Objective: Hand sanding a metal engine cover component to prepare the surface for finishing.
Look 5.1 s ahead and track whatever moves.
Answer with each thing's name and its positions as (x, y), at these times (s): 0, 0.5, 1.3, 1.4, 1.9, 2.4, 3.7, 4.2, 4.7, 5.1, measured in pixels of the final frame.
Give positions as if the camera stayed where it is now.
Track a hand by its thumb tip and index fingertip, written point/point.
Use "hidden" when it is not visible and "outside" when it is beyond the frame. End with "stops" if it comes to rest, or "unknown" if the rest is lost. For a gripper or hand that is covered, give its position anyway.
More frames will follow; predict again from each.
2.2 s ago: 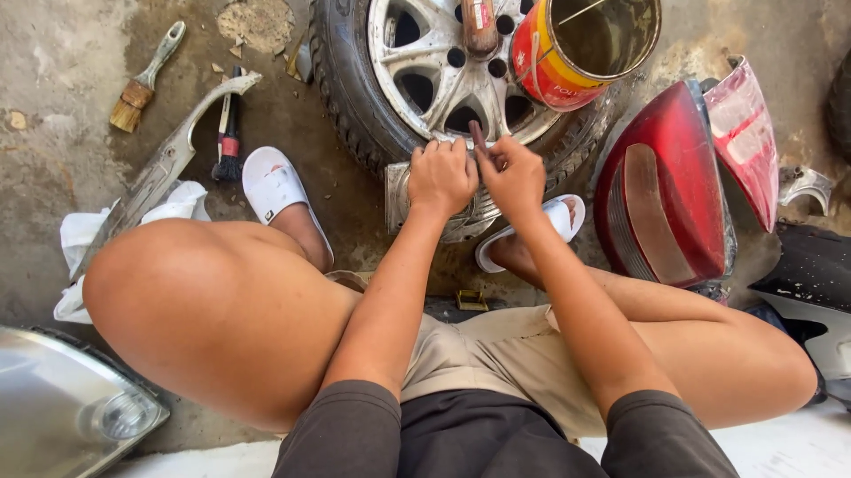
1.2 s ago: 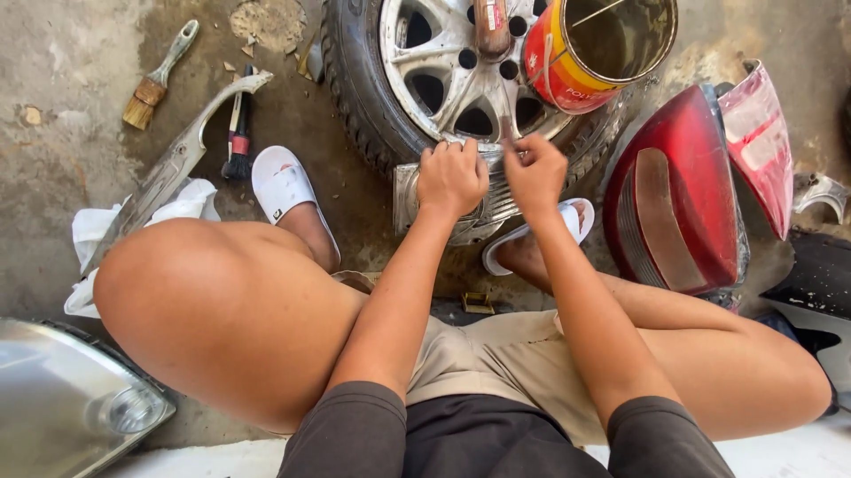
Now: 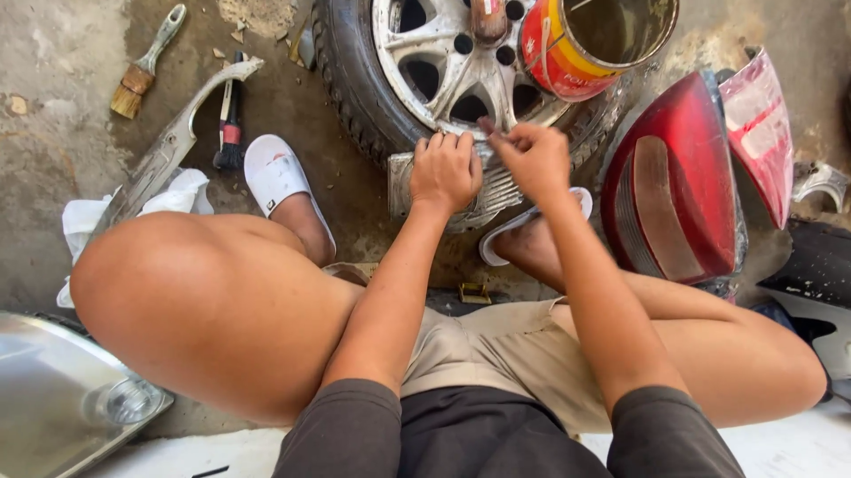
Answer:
ribbed silver metal engine cover: (456, 187) (454, 188) (455, 186) (455, 181) (454, 179) (457, 170) (482, 136) (491, 121) (499, 150) (480, 158)
folded dark reddish sandpaper: (491, 130) (487, 133) (512, 129) (544, 116) (566, 89) (507, 91) (501, 84) (514, 90) (560, 126) (521, 147)
left hand: (471, 150)/(467, 147) (472, 154)/(465, 148) (470, 149)/(462, 146) (469, 148)/(463, 146) (463, 147)/(455, 140) (461, 152)/(448, 152) (494, 100)/(477, 79) (517, 183)/(486, 98) (483, 179)/(492, 122) (482, 171)/(487, 128)
right hand: (492, 142)/(504, 145) (492, 150)/(507, 146) (521, 139)/(525, 136) (543, 133)/(557, 131) (590, 88)/(583, 88) (528, 91)/(507, 96) (499, 99)/(507, 107) (514, 106)/(513, 83) (580, 129)/(548, 116) (536, 158)/(512, 136)

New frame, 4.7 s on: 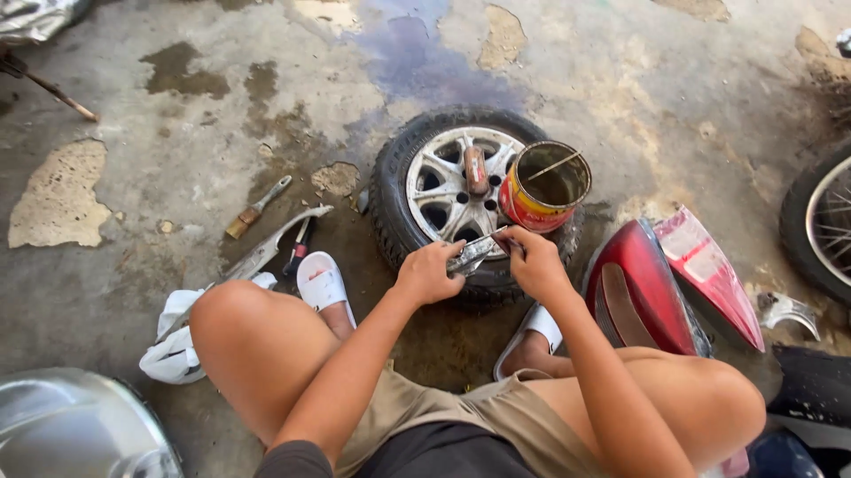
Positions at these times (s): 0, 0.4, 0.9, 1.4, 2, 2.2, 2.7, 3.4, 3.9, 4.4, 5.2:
folded dark reddish sandpaper: (504, 242) (483, 257) (482, 263) (477, 257) (497, 252) (486, 265) (480, 269) (480, 270) (477, 270) (486, 275) (483, 271)
left hand: (457, 277)/(464, 243) (457, 273)/(461, 248) (453, 266)/(441, 240) (462, 266)/(449, 248) (464, 273)/(451, 257) (467, 271)/(452, 258) (468, 273)/(452, 259) (471, 279)/(453, 264) (470, 278)/(449, 263) (476, 279)/(456, 267) (481, 281)/(462, 269)
right hand: (516, 243)/(495, 236) (493, 265)/(477, 251) (481, 262)/(473, 245) (484, 262)/(475, 244) (501, 254)/(493, 236) (495, 268)/(486, 249) (486, 275)/(477, 252) (485, 274)/(475, 256) (483, 275)/(478, 262) (500, 271)/(493, 262) (494, 276)/(484, 265)

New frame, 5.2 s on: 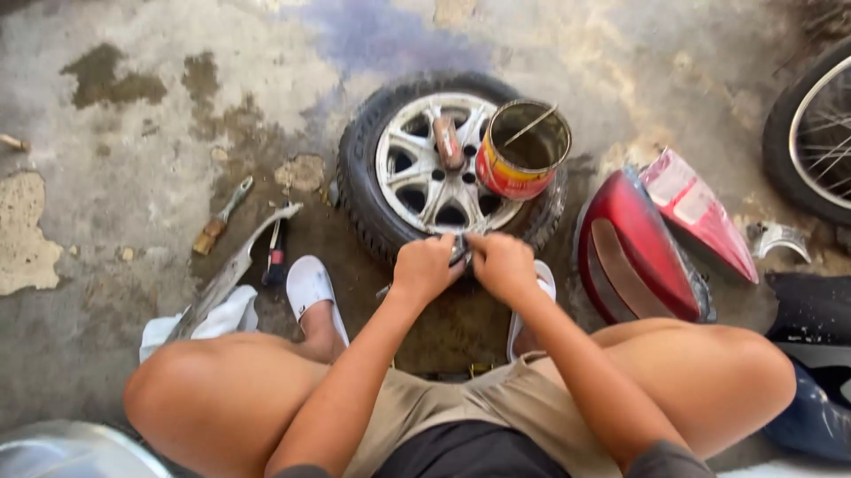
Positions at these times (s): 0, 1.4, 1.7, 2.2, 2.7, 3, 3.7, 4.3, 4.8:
folded dark reddish sandpaper: (465, 248) (473, 247) (480, 252) (484, 250) (483, 253) (476, 255) (476, 252) (472, 262) (470, 267)
left hand: (464, 260)/(443, 251) (469, 261)/(448, 251) (463, 258)/(458, 256) (465, 258)/(464, 255) (466, 262)/(463, 258) (465, 262)/(457, 256) (469, 270)/(456, 258) (471, 272)/(456, 259) (468, 282)/(455, 265)
right hand: (477, 252)/(465, 241) (480, 251)/(473, 240) (490, 251)/(484, 250) (495, 247)/(488, 251) (493, 248)/(490, 255) (484, 252)/(481, 258) (489, 249)/(489, 256) (482, 259)/(480, 263) (480, 264)/(478, 268)

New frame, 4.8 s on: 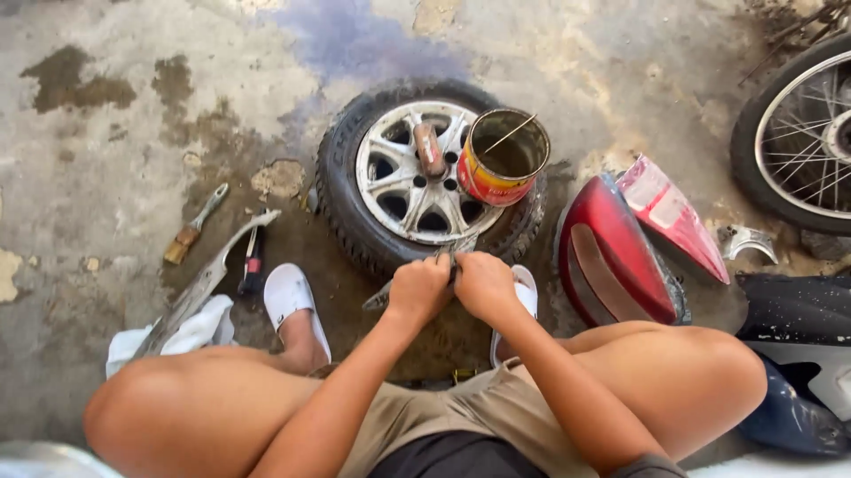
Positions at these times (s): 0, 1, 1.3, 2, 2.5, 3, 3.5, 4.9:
ribbed silver metal engine cover: (425, 270) (420, 270) (424, 268) (440, 257) (443, 254) (439, 260) stops
folded dark reddish sandpaper: (453, 270) (453, 253) (453, 256) (467, 245) (462, 250) (458, 253) stops
left hand: (452, 284)/(438, 268) (454, 257)/(440, 257) (447, 270)/(436, 258) (449, 276)/(448, 250) (453, 271)/(447, 246) (454, 272)/(450, 249) (458, 268)/(450, 251) (446, 269)/(456, 253)
right hand: (464, 267)/(461, 271) (465, 254)/(468, 258) (466, 259)/(462, 262) (480, 242)/(472, 235) (477, 247)/(467, 239) (471, 255)/(461, 247) (468, 259)/(462, 259) (475, 264)/(463, 254)

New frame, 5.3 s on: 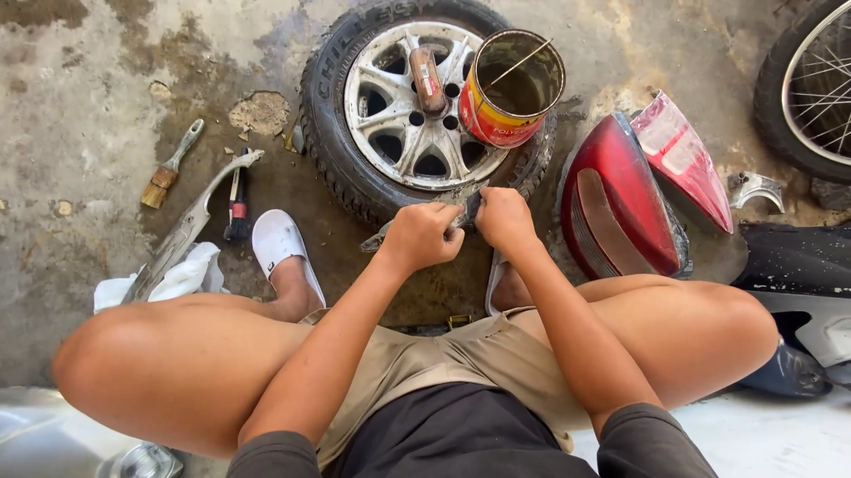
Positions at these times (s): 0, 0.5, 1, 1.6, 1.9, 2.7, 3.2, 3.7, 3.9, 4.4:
left hand: (450, 228)/(460, 211) (446, 227)/(455, 211) (448, 230)/(454, 217) (451, 230)/(456, 216) (453, 233)/(457, 222) (453, 231)/(449, 228) stops

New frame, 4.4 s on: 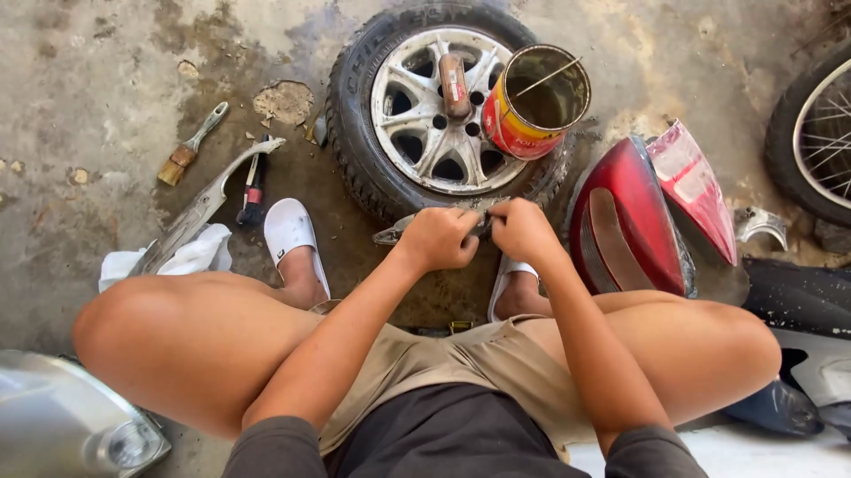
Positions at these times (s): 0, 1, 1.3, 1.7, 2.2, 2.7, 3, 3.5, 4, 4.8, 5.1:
ribbed silver metal engine cover: (445, 220) (454, 220) (457, 214) (466, 217) (446, 213) (463, 210) (459, 209) (460, 208) (466, 206) (453, 219) (454, 213)
folded dark reddish sandpaper: (488, 220) (494, 213) (500, 206) (490, 206) (479, 207) (515, 201) (497, 200) (489, 204) (490, 183) (481, 202) (472, 217)
left hand: (468, 234)/(464, 230) (447, 225)/(459, 212) (434, 220)/(450, 208) (443, 221)/(462, 206) (438, 194)/(424, 210) (445, 191)/(416, 219) (449, 194)/(417, 219) (455, 186)/(426, 212) (463, 171)/(435, 200) (456, 198)/(422, 227) (450, 184)/(417, 220)
right hand: (500, 220)/(487, 216) (500, 215)/(494, 207) (496, 214)/(502, 195) (488, 215)/(492, 187) (465, 231)/(486, 177) (518, 195)/(514, 181) (482, 219)/(502, 178) (498, 205)/(487, 177) (495, 170)/(499, 175) (480, 214)/(477, 193) (456, 243)/(472, 196)

